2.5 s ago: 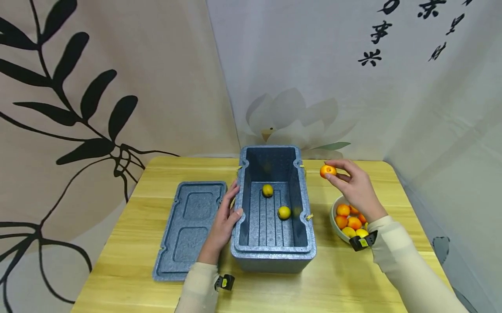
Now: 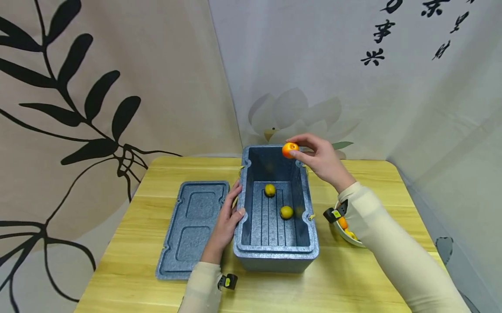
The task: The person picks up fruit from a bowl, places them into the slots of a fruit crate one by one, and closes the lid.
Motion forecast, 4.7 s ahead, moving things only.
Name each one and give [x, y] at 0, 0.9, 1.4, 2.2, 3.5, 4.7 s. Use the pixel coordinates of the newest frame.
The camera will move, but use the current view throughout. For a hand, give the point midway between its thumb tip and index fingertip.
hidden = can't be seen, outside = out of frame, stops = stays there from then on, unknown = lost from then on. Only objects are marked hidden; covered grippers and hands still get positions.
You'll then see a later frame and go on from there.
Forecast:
small orange tangerine: [290, 150] [286, 153] [282, 154] [257, 211] stops
right hand: [285, 147] [282, 149] [277, 152] [287, 146] [317, 157] [350, 183]

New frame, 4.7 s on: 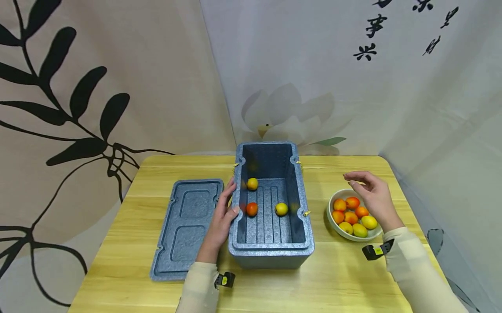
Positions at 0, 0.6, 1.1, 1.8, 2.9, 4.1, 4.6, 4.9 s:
right hand: [344, 179] [336, 201] [336, 213] [332, 214] [329, 215] [327, 215] [327, 213] [329, 209]

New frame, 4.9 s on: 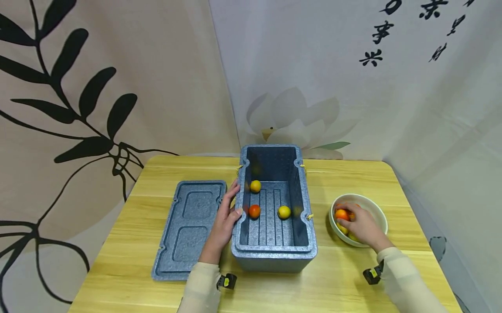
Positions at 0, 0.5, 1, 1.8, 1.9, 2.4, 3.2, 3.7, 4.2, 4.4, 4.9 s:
small orange tangerine: [342, 215] [341, 207] [339, 201] [337, 188] [337, 186] [342, 177] [330, 165] [320, 157] [307, 152] [304, 151] [293, 146]
right hand: [332, 214] [331, 206] [330, 200] [328, 187] [329, 185] [332, 176] [322, 165] [311, 156] [301, 151] [297, 151] [287, 145]

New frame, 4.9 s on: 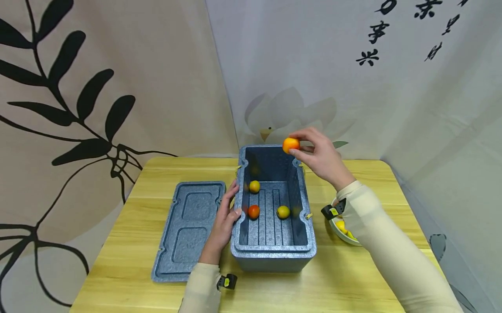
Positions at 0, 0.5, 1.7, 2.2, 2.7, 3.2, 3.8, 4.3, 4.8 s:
small orange tangerine: [291, 145] [282, 148] [254, 198] stops
right hand: [285, 145] [276, 146] [269, 152] [276, 154] [281, 154] [299, 158] [320, 167] [336, 179] [343, 186]

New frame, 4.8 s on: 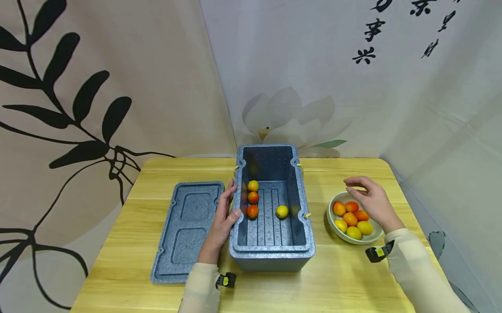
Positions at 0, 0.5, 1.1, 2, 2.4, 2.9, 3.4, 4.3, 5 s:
small orange tangerine: [339, 209] [339, 209] [339, 209] [338, 212] [337, 213] [337, 213] [338, 211] [338, 199] [334, 180]
right hand: [341, 185] [340, 195] [334, 205] [329, 211] [328, 212] [328, 213] [329, 210] [330, 197] [326, 179]

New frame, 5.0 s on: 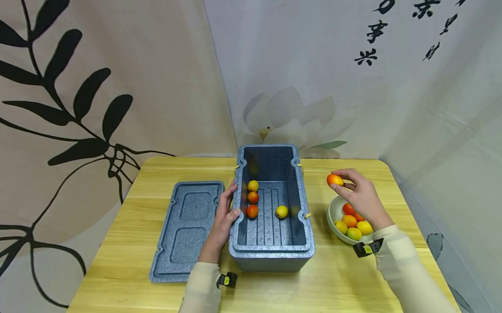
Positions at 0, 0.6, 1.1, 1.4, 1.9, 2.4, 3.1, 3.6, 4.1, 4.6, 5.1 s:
small orange tangerine: [335, 181] [334, 176] [333, 168] [329, 164] [320, 155] [310, 151] [295, 146] [285, 143] [279, 147] [278, 149] [274, 159]
right hand: [327, 180] [325, 173] [326, 166] [323, 162] [314, 155] [305, 150] [289, 144] [280, 142] [274, 146] stops

